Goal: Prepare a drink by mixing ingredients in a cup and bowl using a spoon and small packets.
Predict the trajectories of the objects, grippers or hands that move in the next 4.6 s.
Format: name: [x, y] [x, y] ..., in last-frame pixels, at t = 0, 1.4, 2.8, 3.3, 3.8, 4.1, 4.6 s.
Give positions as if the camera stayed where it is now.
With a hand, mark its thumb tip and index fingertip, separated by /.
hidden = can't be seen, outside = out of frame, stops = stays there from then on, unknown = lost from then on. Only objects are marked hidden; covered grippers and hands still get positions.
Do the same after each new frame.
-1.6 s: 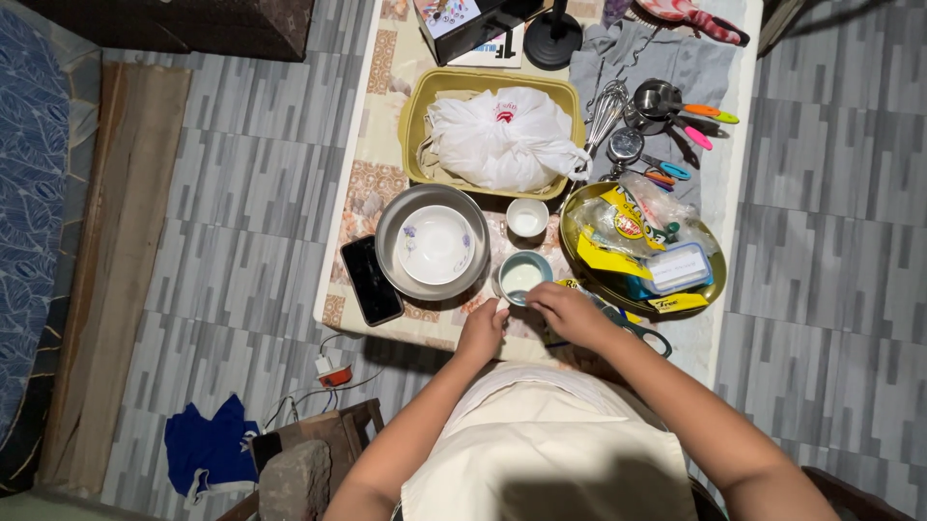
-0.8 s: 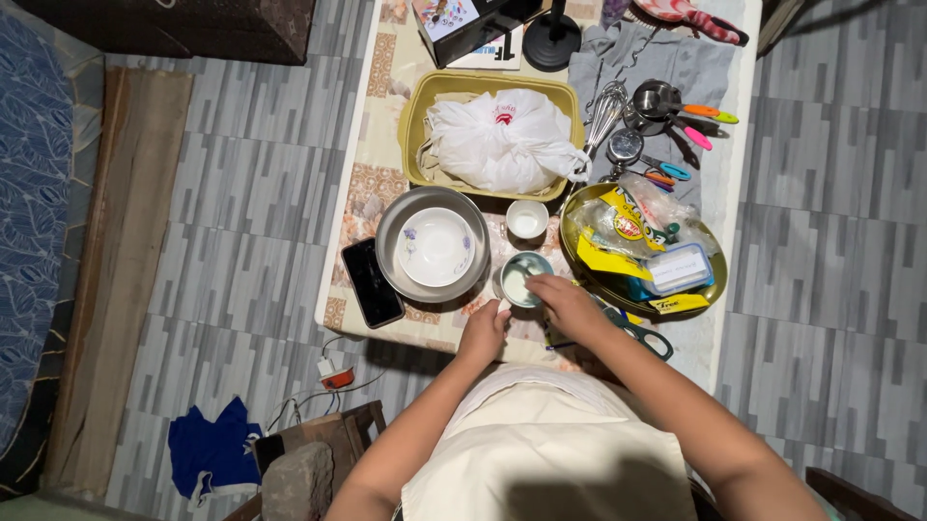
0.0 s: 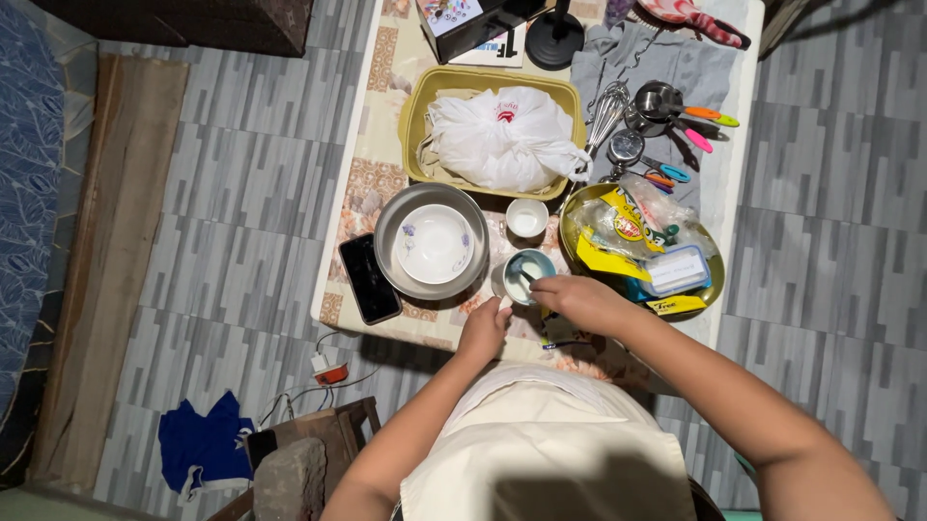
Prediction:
metal spoon with dark handle: [529, 279] [545, 264] stops
small yellow and clear packet: [672, 304] [672, 304] [646, 299] [587, 283] [560, 285] [556, 268] [536, 276]
left hand: [510, 309]/[503, 311] [501, 313]/[496, 311] [648, 337]/[646, 309] [582, 277]/[583, 263] [541, 282]/[563, 275] [505, 256]/[514, 239] [494, 274]/[513, 257]
right hand: [555, 307]/[536, 297] [604, 300]/[602, 284] [668, 315]/[682, 292] [612, 311]/[609, 301] [598, 282]/[579, 267] [579, 278]/[580, 257] [549, 286]/[550, 263]

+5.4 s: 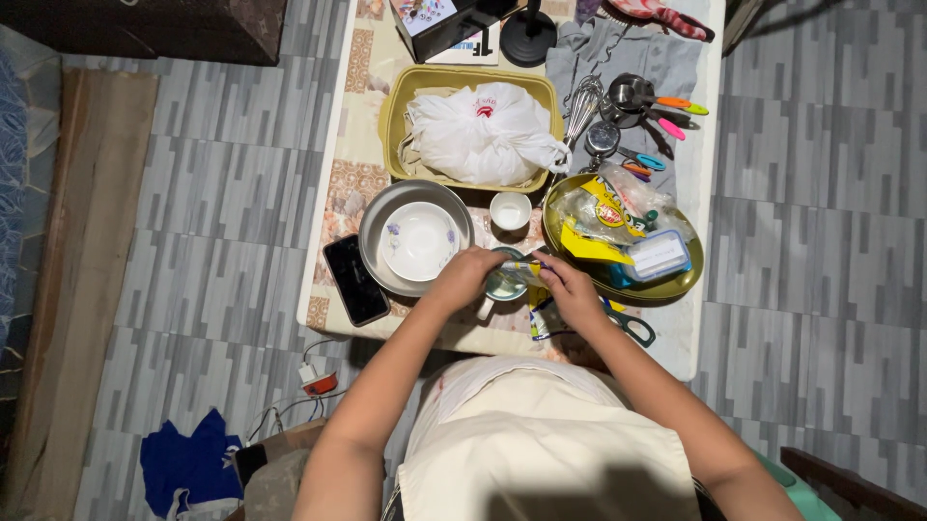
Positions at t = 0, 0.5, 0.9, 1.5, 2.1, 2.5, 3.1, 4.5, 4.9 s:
left hand: [488, 272]/[508, 256] [488, 272]/[509, 259] [490, 275]/[505, 259] [489, 276]/[507, 261] [490, 274]/[506, 262] [496, 271]/[512, 257] [487, 272]/[499, 260] [484, 268]/[510, 234] [484, 271]/[513, 232]
right hand: [539, 273]/[534, 254] [536, 275]/[531, 260] [533, 278]/[528, 261] [533, 279]/[526, 264] [529, 285]/[528, 268] [534, 284]/[524, 267] stops

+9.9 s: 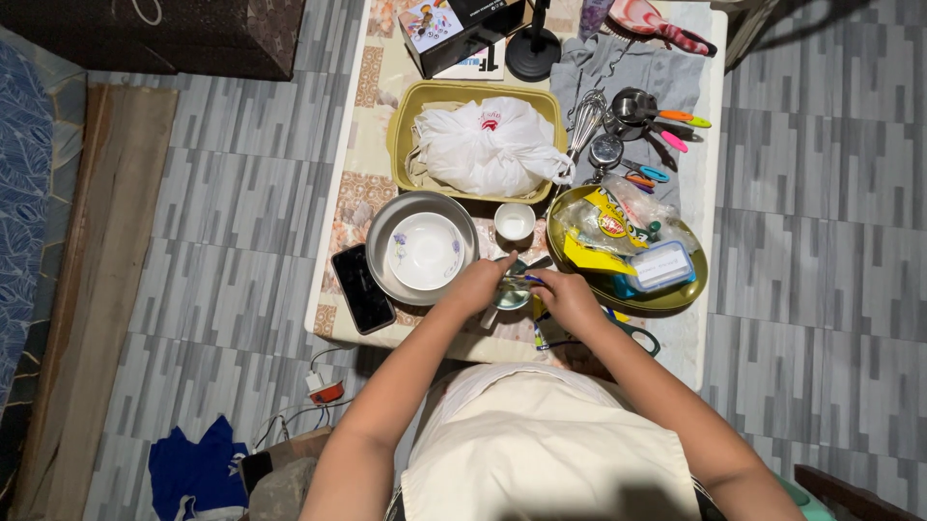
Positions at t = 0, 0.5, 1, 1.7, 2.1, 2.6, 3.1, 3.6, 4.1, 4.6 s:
left hand: [491, 281]/[517, 250] [492, 284]/[519, 251] [498, 288]/[517, 266] [509, 289]/[526, 265] [509, 289]/[530, 264] [502, 289]/[523, 258] [495, 289]/[520, 256] [497, 288]/[519, 261] [500, 291]/[514, 271] [503, 291]/[519, 274]
right hand: [531, 292]/[526, 274] [535, 292]/[526, 274] [531, 294]/[527, 274] [540, 293]/[527, 277] [539, 294]/[524, 280] [542, 294]/[526, 278] [534, 298]/[532, 284] [542, 300]/[535, 290] [543, 299]/[529, 287] [540, 301]/[525, 286]

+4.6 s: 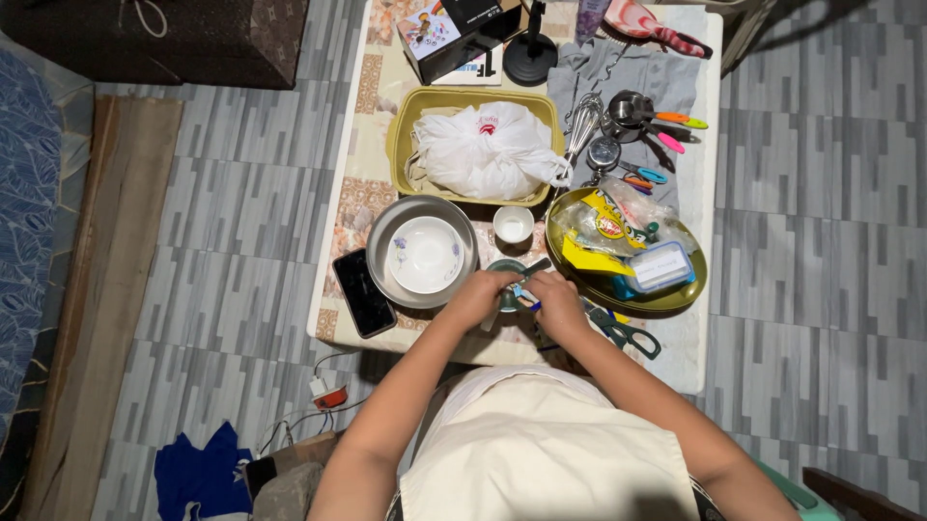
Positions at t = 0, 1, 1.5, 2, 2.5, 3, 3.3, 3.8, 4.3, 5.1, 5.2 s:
small yellow and clear packet: [523, 295] [584, 296] [606, 276] [599, 293] stops
small white cup: [513, 224] [513, 224] [513, 224] [519, 225] [530, 240] [545, 272] [546, 283] [547, 283] [542, 277] [533, 251] [526, 252]
left hand: [504, 293]/[519, 276] [572, 305]/[574, 283] [508, 240]/[505, 225] [531, 245]/[505, 214] [534, 264]/[517, 230] [545, 301]/[532, 258] [524, 301]/[493, 228] [435, 298]/[394, 250] [427, 303]/[385, 256] [494, 292]/[483, 226] [512, 287]/[511, 217]
right hand: [542, 303]/[526, 288] [588, 326]/[599, 309] [614, 287]/[615, 277] [612, 318]/[638, 291] [600, 296]/[606, 278] [568, 284]/[563, 273] [567, 297]/[578, 288] [542, 298]/[577, 284] [533, 297]/[565, 282] [548, 260]/[572, 249] [542, 257]/[565, 244]

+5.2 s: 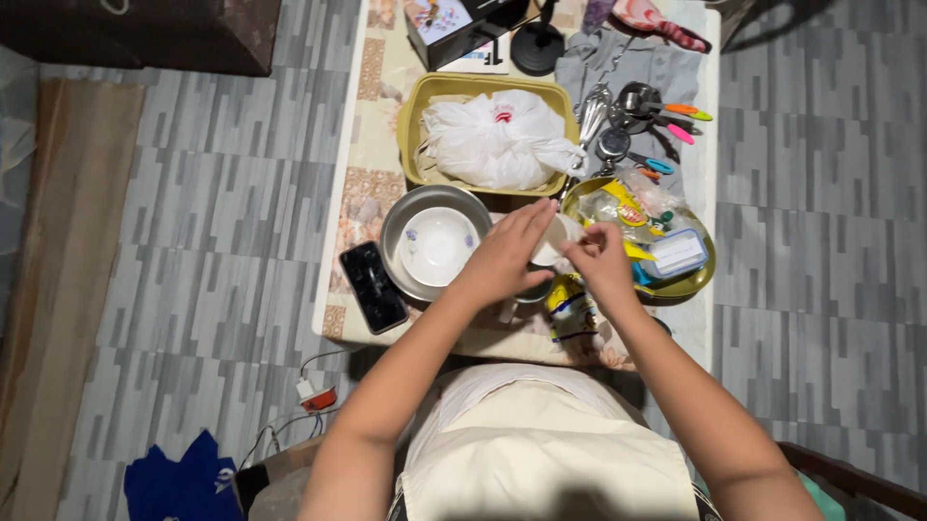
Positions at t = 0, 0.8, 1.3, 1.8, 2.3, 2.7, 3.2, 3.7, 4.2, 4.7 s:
small white cup: [556, 239] [529, 229] [525, 228] stops
left hand: [548, 274]/[551, 202] [519, 250]/[538, 207] [510, 241]/[541, 211] [490, 267]/[500, 235] [509, 319]/[501, 311] [509, 314]/[510, 317] stops
right hand: [566, 244]/[586, 231] [546, 286]/[541, 277] [557, 308]/[540, 294] [558, 298]/[544, 286] [555, 294]/[538, 280] [542, 309]/[528, 295] [552, 310]/[541, 298] [555, 309]/[543, 293] stops

